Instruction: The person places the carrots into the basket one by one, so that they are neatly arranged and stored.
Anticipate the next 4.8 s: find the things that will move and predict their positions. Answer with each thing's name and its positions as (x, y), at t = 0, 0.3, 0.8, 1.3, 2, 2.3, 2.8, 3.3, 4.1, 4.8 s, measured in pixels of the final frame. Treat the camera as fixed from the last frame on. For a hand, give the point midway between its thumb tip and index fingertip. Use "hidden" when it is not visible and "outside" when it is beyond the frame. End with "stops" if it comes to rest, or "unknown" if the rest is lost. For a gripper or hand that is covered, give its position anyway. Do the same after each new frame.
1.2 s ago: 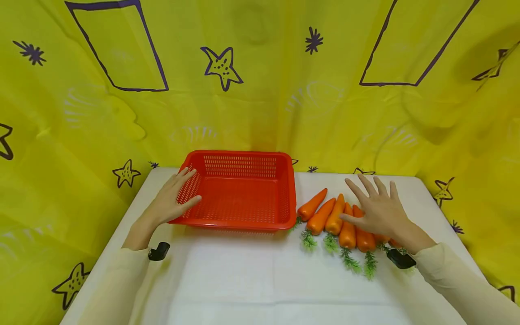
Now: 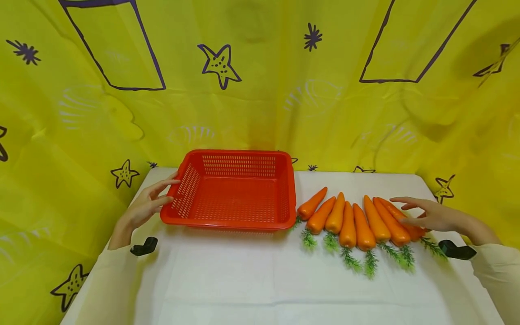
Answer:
orange toy carrot with green leaves: (405, 222) (404, 222) (405, 222) (407, 216) (403, 186) (377, 174) (327, 167) (298, 168) (234, 178) (207, 190)
right hand: (399, 211) (399, 217) (397, 217) (400, 211) (401, 179) (377, 168) (326, 160) (296, 161) (231, 173) (205, 185)

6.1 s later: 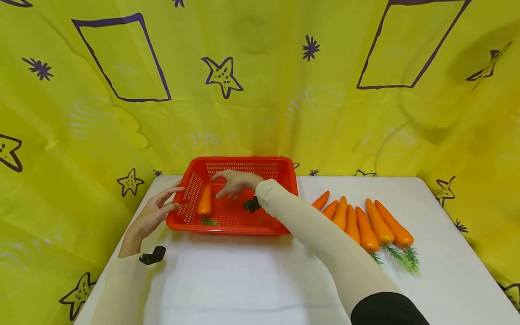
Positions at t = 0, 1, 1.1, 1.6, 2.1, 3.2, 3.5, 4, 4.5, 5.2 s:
orange toy carrot with green leaves: (395, 226) (395, 226) (395, 226) (395, 226) (394, 226) (394, 226) (396, 223) (401, 201) (401, 194) (385, 188)
right hand: (218, 189) (340, 183) (352, 186) (388, 200) (394, 218) (391, 220) (393, 216) (400, 196) (401, 189) (384, 183)

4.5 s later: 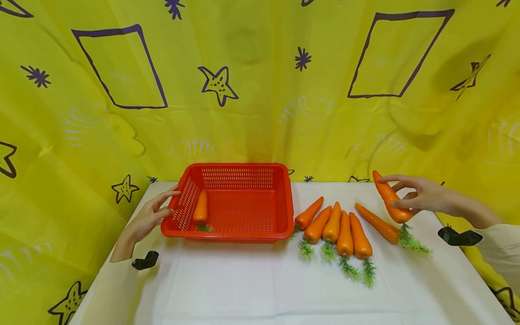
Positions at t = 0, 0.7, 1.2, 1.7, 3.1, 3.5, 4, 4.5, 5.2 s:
orange toy carrot with green leaves: (392, 199) (377, 192) (340, 181) (290, 179) (215, 205) stops
right hand: (392, 193) (375, 187) (339, 177) (286, 174) (212, 199) (208, 201) (209, 202) (215, 199) (252, 186)

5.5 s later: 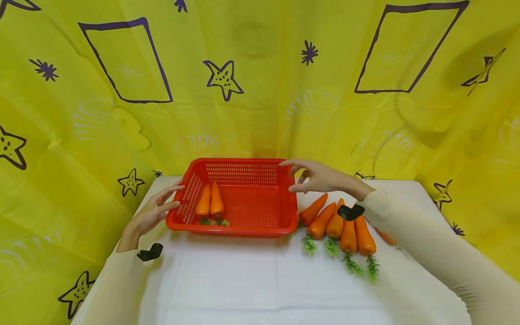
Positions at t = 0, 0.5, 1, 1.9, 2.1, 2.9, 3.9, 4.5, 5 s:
orange toy carrot with green leaves: (383, 234) (383, 234) (383, 234) (379, 224) (379, 223) (378, 224) (386, 192) (375, 185) (344, 174)
right hand: (289, 179) (349, 188) (377, 196) (379, 219) (376, 218) (377, 218) (388, 186) (377, 178) (344, 168)

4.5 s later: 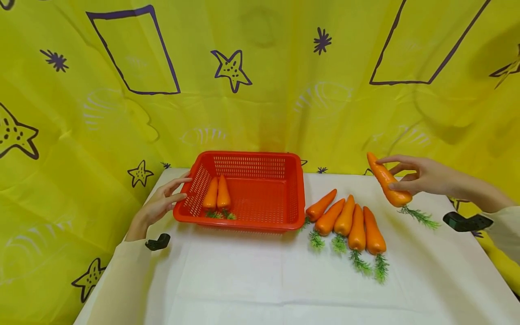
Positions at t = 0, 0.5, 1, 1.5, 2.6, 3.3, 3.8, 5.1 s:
orange toy carrot with green leaves: (388, 182) (355, 171) (307, 169) (263, 176) (234, 194) stops
right hand: (389, 176) (354, 164) (305, 162) (260, 171) (233, 190) (231, 191) (237, 190) (329, 166)

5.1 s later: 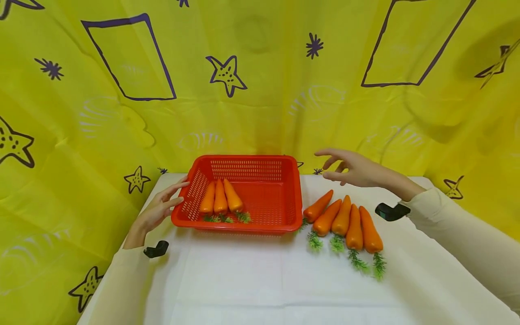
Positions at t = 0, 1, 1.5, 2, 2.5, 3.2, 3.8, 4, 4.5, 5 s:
orange toy carrot with green leaves: (370, 230) (370, 230) (367, 230) (367, 230) (366, 230) (368, 233) (379, 217) (382, 207) (375, 197) (335, 180)
right hand: (324, 167) (378, 198) (369, 219) (367, 223) (366, 223) (366, 223) (376, 209) (380, 200) (376, 190) (337, 175)

